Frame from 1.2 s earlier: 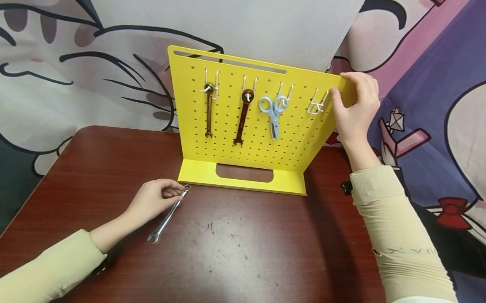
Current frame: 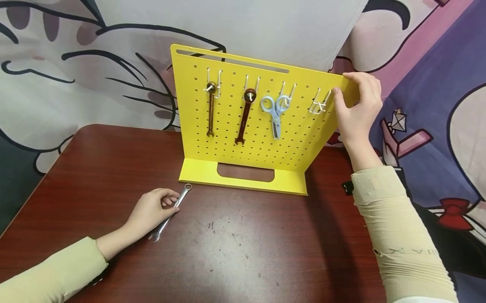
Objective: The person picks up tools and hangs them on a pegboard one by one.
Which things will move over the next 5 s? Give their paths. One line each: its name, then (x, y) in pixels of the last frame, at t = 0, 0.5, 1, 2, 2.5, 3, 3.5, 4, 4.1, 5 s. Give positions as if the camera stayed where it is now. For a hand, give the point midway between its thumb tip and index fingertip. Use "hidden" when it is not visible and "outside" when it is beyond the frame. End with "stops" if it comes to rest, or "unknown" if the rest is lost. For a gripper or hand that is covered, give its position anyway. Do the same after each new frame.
silver combination wrench: (171, 212) (171, 211) (169, 211) (200, 193) (225, 179) (258, 160) (288, 145) (309, 140) (309, 140) (306, 132)
left hand: (176, 205) (175, 203) (176, 204) (204, 189) (228, 174) (261, 153) (292, 137) (313, 132) (313, 132) (311, 123)

